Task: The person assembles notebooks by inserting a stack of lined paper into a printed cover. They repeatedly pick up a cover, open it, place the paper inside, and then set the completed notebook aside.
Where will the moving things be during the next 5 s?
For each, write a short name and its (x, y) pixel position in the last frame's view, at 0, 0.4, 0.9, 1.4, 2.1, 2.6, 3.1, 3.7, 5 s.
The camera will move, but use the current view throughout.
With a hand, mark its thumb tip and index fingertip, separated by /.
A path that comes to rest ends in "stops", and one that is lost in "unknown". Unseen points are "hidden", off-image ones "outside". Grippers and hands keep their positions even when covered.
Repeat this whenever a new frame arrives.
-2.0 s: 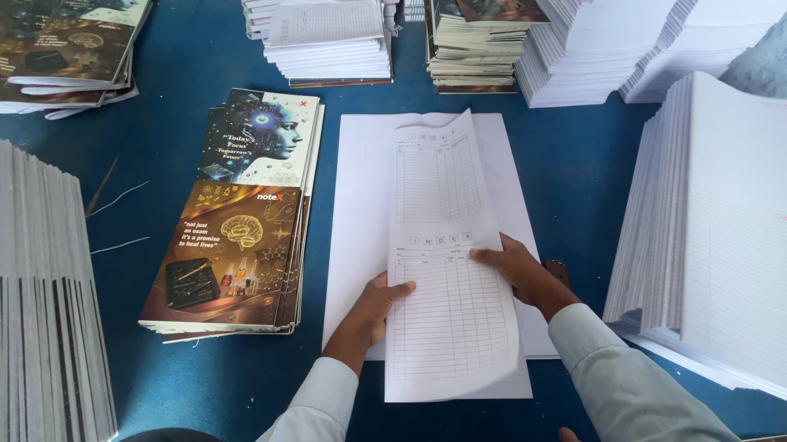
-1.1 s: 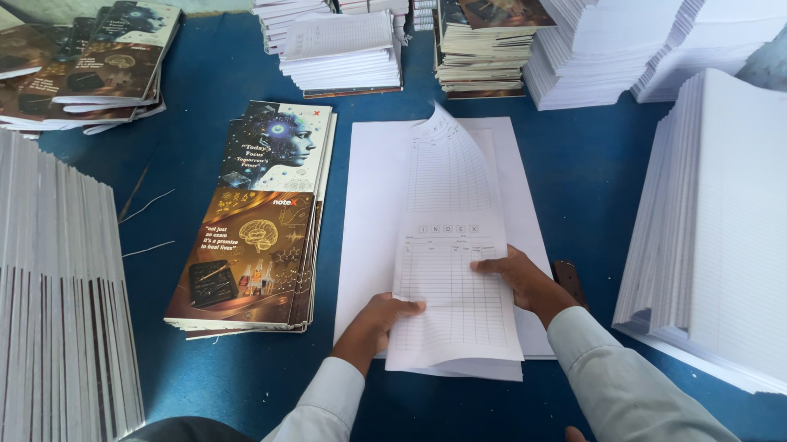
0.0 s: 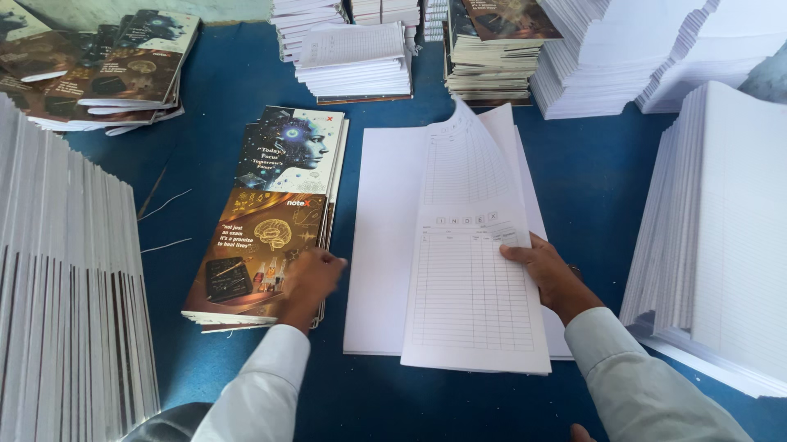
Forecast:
lined paper bundle with index page: (473, 236) (474, 234) (477, 234) (478, 233) (489, 233) (495, 238) (489, 236) (491, 233) hidden
printed noteX notebook cover: (275, 205) (270, 204) (297, 210) (347, 210) (411, 225) (416, 232) (410, 232) (419, 228) (424, 220)
left hand: (344, 262)/(337, 267) (317, 279)/(283, 261) (339, 252)/(332, 254) (392, 259)/(383, 260) (449, 294)/(437, 295) (386, 263)/(370, 251) (397, 271)/(370, 258) (400, 260)/(364, 247) (364, 238)/(373, 230)
right hand: (502, 248)/(502, 238) (506, 249)/(505, 238) (509, 248)/(509, 237) (509, 247)/(510, 239) (506, 251)/(505, 242) (497, 258)/(494, 248) (489, 257)/(486, 248) (484, 257)/(480, 245) (481, 264)/(471, 243)

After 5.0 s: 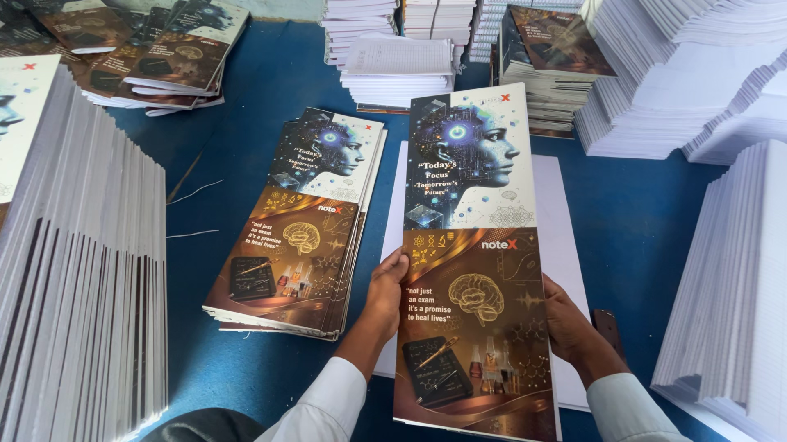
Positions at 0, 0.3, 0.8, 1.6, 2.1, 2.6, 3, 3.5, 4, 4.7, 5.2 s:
printed noteX notebook cover: (472, 246) (473, 246) (472, 245) (473, 249) (468, 259) (461, 277) (460, 277) (465, 257) (435, 236) (177, 170) outside
left hand: (403, 255)/(410, 247) (404, 255)/(411, 247) (403, 255)/(410, 246) (411, 257)/(418, 246) (418, 266)/(425, 262) (415, 283)/(422, 280) (414, 282)/(421, 280) (431, 277)/(429, 261) (392, 266)/(392, 236) (77, 231)/(104, 178) outside
right hand: (519, 296)/(509, 273) (519, 291)/(508, 273) (519, 292)/(508, 278) (508, 303)/(503, 296) (510, 298)/(499, 289) (501, 306)/(496, 307) (520, 278)/(503, 287) (504, 282)/(503, 267) (515, 249)/(482, 254) (485, 271)/(470, 280) (480, 278)/(469, 288)

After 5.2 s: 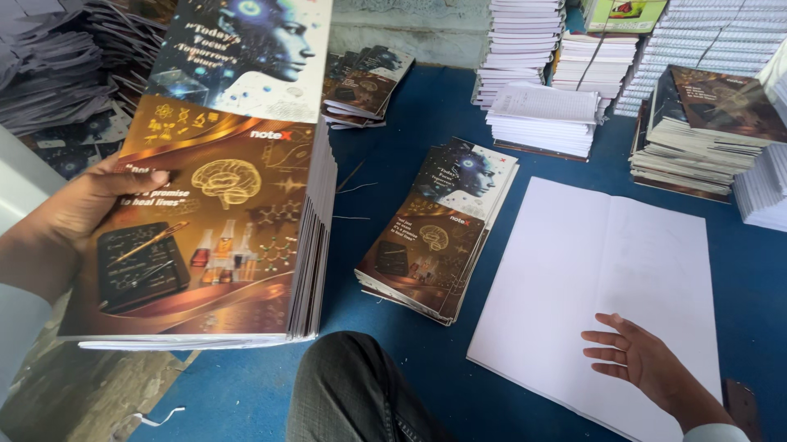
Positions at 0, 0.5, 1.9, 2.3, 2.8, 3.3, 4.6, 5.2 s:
printed noteX notebook cover: (221, 141) (210, 193) (227, 183) (212, 191) (216, 187) (218, 188) (247, 188) (247, 188)
left hand: (164, 180)/(179, 154) (165, 209)/(172, 192) (217, 186)/(196, 147) (288, 218)/(295, 173) (286, 216)/(292, 170) (288, 212)/(292, 171) (481, 335)/(479, 333) (505, 327)/(502, 331)
right hand: (616, 311)/(598, 321) (610, 321)/(599, 330) (592, 338)/(593, 342) (590, 341)/(590, 345) (601, 340)/(591, 340) (590, 348)/(594, 346) (579, 385)/(592, 355) (531, 377)/(543, 358)

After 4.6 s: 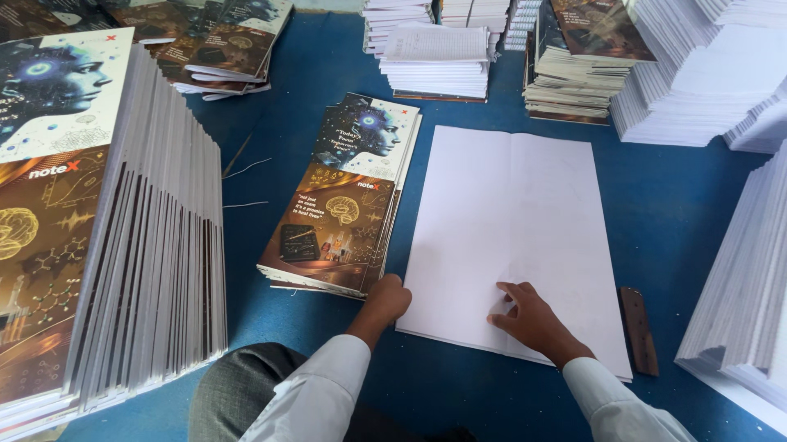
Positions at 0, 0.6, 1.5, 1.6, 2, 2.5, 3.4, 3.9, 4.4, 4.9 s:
left hand: (400, 292)/(399, 290) (419, 280)/(418, 285) (433, 275)/(426, 279) (435, 274)/(425, 280) (432, 268)/(403, 274) (437, 269)/(429, 280) (433, 271)/(424, 279) stops
right hand: (491, 318)/(500, 287) (444, 323)/(455, 301) (447, 303)/(451, 314) (447, 303)/(451, 311) (457, 293)/(461, 306) (446, 303)/(452, 306) (608, 227)/(614, 224) (754, 270)/outside (770, 273)/outside (778, 270)/outside

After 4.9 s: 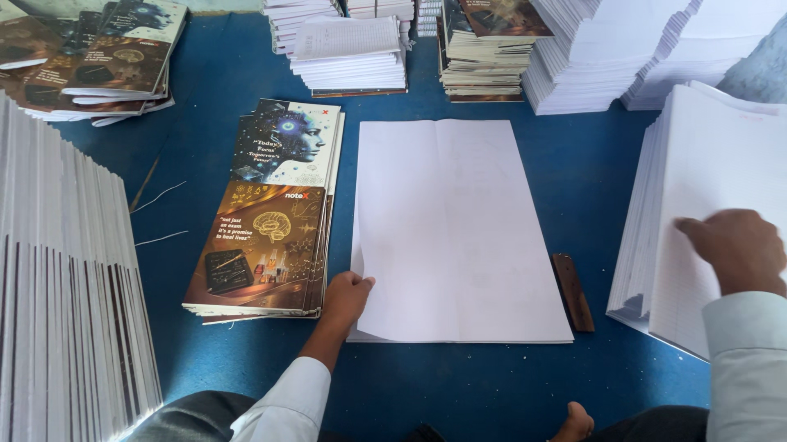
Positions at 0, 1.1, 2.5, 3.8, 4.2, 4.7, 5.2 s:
large white index sheet: (445, 219) (444, 215) (414, 222) (422, 210) (457, 209) (484, 220) (485, 220)
stack of lined paper: (732, 221) (700, 220) (488, 214) (492, 217) (512, 219) (514, 134) (507, 141)
left hand: (372, 278)/(367, 289) (372, 284)/(366, 277) (362, 279)/(359, 280) (428, 252)/(427, 257) (498, 257)/(495, 247) (524, 273)/(521, 264) (529, 256)/(520, 279)
right hand: (680, 226)/(712, 243) (724, 227)/(739, 225) (518, 208)/(520, 197) (519, 210)/(526, 201) (519, 212)/(521, 204) (525, 212)/(518, 208) (512, 219)/(514, 216)

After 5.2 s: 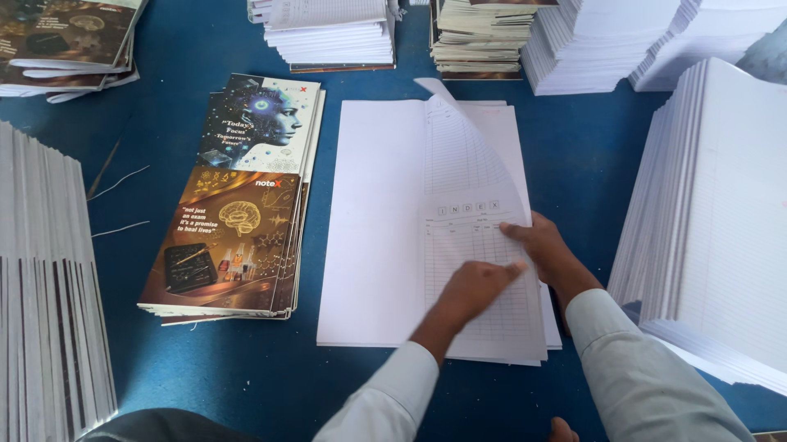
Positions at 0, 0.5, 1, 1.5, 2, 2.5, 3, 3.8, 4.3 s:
large white index sheet: (473, 223) (473, 226) (473, 226) (465, 225) (465, 221) (465, 229) (463, 239) (458, 245) (466, 234)
stack of lined paper: (499, 138) (495, 133) hidden hidden hidden hidden hidden (487, 133) (505, 106)
left hand: (520, 267)/(510, 290) (418, 253)/(409, 241) (418, 251)/(418, 250) (426, 259)/(426, 264) (428, 253)/(439, 259) (425, 265)/(427, 268) (423, 279)/(426, 281) (412, 264)/(419, 265) (372, 244)/(373, 249)
right hand: (503, 223)/(507, 218) (502, 227)/(508, 221) (502, 230)/(505, 224) (492, 231)/(498, 229) (507, 210)/(494, 224) (497, 226)/(499, 228) (494, 239)/(499, 249) (484, 244)/(488, 240) (495, 235)/(497, 229)

